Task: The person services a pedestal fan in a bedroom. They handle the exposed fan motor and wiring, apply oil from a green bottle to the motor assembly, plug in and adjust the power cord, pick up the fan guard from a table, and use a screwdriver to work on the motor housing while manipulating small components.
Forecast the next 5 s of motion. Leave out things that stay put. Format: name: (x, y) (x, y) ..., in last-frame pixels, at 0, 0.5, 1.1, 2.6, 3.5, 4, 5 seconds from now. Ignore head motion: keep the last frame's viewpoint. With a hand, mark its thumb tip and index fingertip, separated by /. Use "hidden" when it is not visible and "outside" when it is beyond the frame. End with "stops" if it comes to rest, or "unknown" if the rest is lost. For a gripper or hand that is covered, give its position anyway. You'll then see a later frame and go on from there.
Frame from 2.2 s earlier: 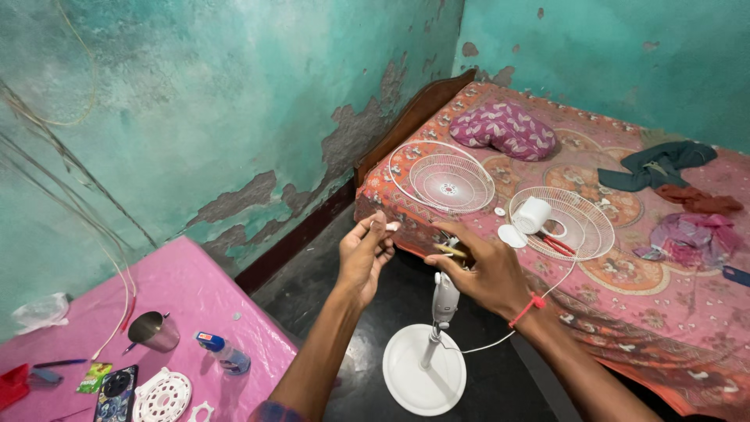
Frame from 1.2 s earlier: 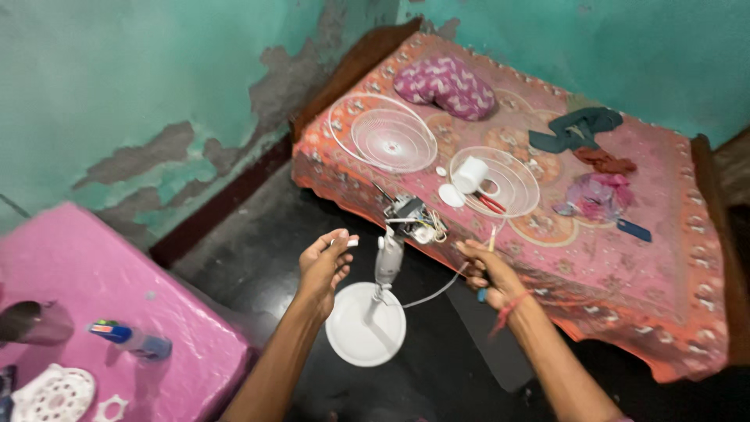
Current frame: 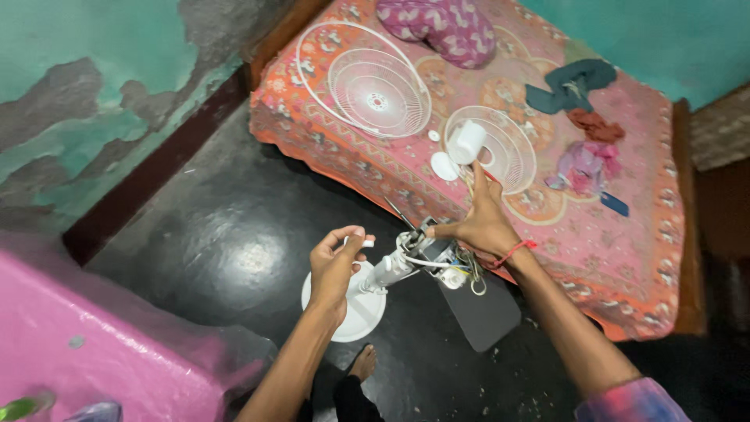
screwdriver with blue handle: hidden hidden (458, 240) (413, 245) (423, 246) (426, 238) (401, 211)
small white plastic knob pin: (366, 243) (355, 229) (360, 247) (329, 274) stops
left hand: (361, 232)/(363, 231) (361, 224)/(372, 224) (396, 252)/(377, 254) (356, 255)/(342, 269) (356, 253)/(340, 265) stops
right hand: (430, 234)/(482, 161) (422, 217)/(448, 155) (446, 253)/(415, 240) (417, 271)/(381, 238) (428, 267)/(391, 241) (433, 261)/(398, 242) (408, 216)/(383, 210)

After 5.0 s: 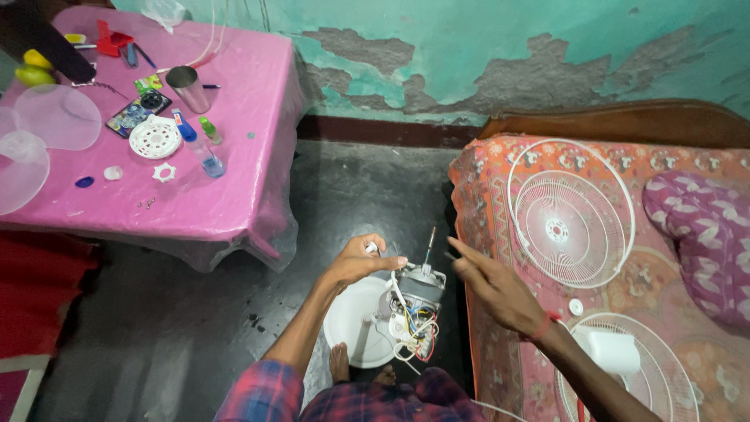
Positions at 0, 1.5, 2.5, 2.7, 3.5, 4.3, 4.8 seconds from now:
screwdriver with blue handle: (457, 260) (454, 272) (433, 308) (430, 308) (496, 266) (357, 260) (258, 238)
small white plastic knob pin: (371, 247) (372, 250) (372, 250) (369, 249) (370, 244) (316, 186) (213, 197)
left hand: (402, 263)/(384, 255) (403, 262)/(386, 258) (402, 263)/(385, 256) (401, 263)/(382, 254) (401, 258)/(384, 250) (294, 162)/(322, 173) (186, 164)/(212, 174)
right hand: (455, 266)/(448, 248) (456, 276)/(470, 276) (413, 325)/(425, 276) (408, 329)/(421, 289) (505, 217)/(446, 227) (323, 273)/(335, 224) (214, 256)/(215, 259)

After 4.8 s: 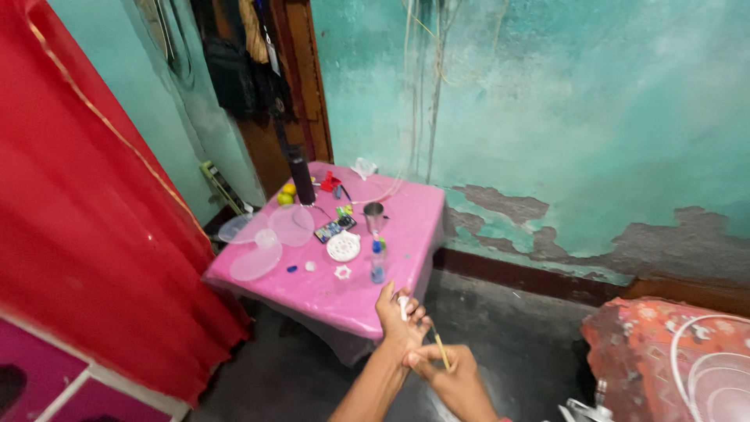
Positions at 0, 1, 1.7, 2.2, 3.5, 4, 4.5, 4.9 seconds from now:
screwdriver with blue handle: (442, 349) (392, 302) (371, 311) (368, 291) stops
small white plastic knob pin: (403, 307) (296, 307) hidden hidden hidden hidden hidden hidden
small green oil bottle: (382, 244) (382, 244) (382, 244) hidden (446, 352) (526, 392) (617, 398) outside
left hand: (392, 279)/(407, 289) (303, 284)/(305, 290) (326, 283)/(335, 280) (400, 275)/(406, 271) (446, 331)/(469, 332) (530, 361)/(564, 379) (609, 378)/(651, 395) outside
right hand: (410, 355)/(407, 358) (383, 300)/(390, 316) (369, 328)/(376, 329) (368, 343)/(382, 334) (450, 362)/(466, 369) (525, 404)/(569, 411) outside outside

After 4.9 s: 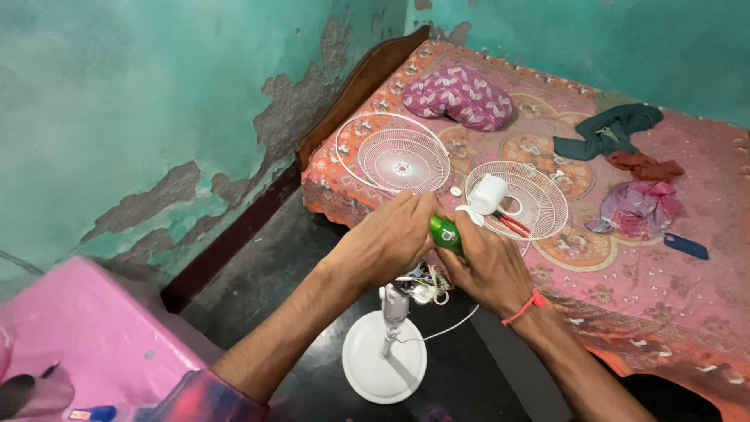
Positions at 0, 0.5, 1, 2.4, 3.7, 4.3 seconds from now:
small green oil bottle: (445, 233) (474, 241) (469, 243) (441, 299) (463, 313) (439, 317)
left hand: (431, 240)/(426, 221) (442, 224)/(458, 215) (395, 280)/(396, 264) (405, 311)/(401, 298) (357, 294)/(362, 282) (388, 327)/(393, 317)
right hand: (439, 245)/(451, 224) (451, 259)/(453, 237) (465, 260)/(454, 234) (456, 312)/(450, 287) (472, 327)/(484, 309) (443, 332)/(465, 319)

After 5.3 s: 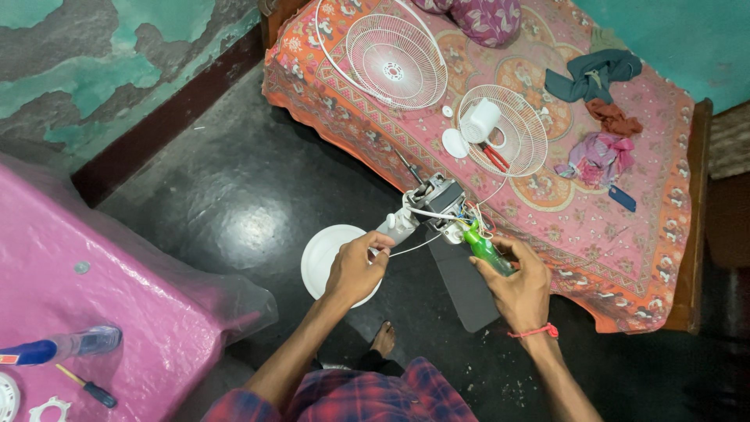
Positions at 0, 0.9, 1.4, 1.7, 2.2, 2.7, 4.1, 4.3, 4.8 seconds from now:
small green oil bottle: (485, 250) (486, 249) (464, 265) (432, 276) (436, 285) (424, 318) (249, 367) (38, 410) outside
left hand: (386, 253)/(390, 242) (380, 251)/(386, 238) (399, 266)/(395, 250) (437, 295)/(428, 263) (452, 310)/(439, 281) (451, 345)/(431, 326) (269, 385)/(240, 363) (69, 408)/(28, 395) outside
right hand: (475, 260)/(493, 237) (475, 259)/(493, 237) (455, 274)/(471, 258) (427, 288)/(436, 273) (436, 305)/(441, 278) (449, 347)/(445, 295) (381, 307)/(355, 249) (340, 307)/(327, 255) (235, 294)/(237, 234)

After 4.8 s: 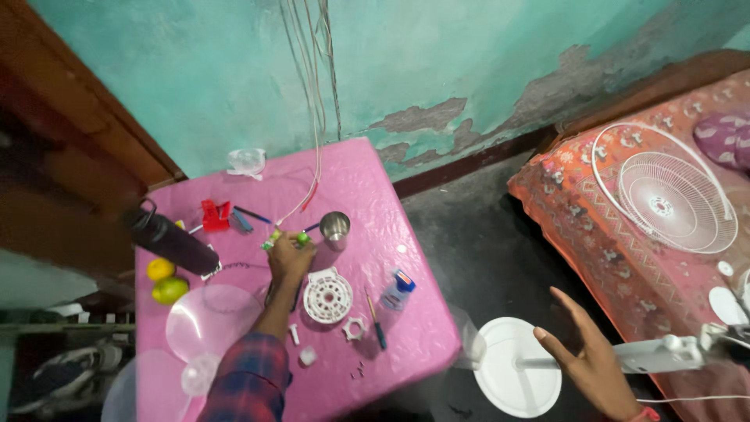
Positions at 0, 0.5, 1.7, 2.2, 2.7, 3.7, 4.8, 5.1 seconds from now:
small green oil bottle: (299, 240) (321, 250) (351, 259) (351, 259) (351, 259) hidden hidden hidden
left hand: (313, 236)/(303, 229) (331, 249)/(317, 233) outside outside (632, 395)/(628, 381) (645, 353)/(649, 343) (676, 366)/(675, 357) (674, 365)/(674, 355)
right hand: (540, 336)/(556, 292) (534, 320)/(556, 278) outside outside (722, 410)/outside (745, 402)/outside outside outside

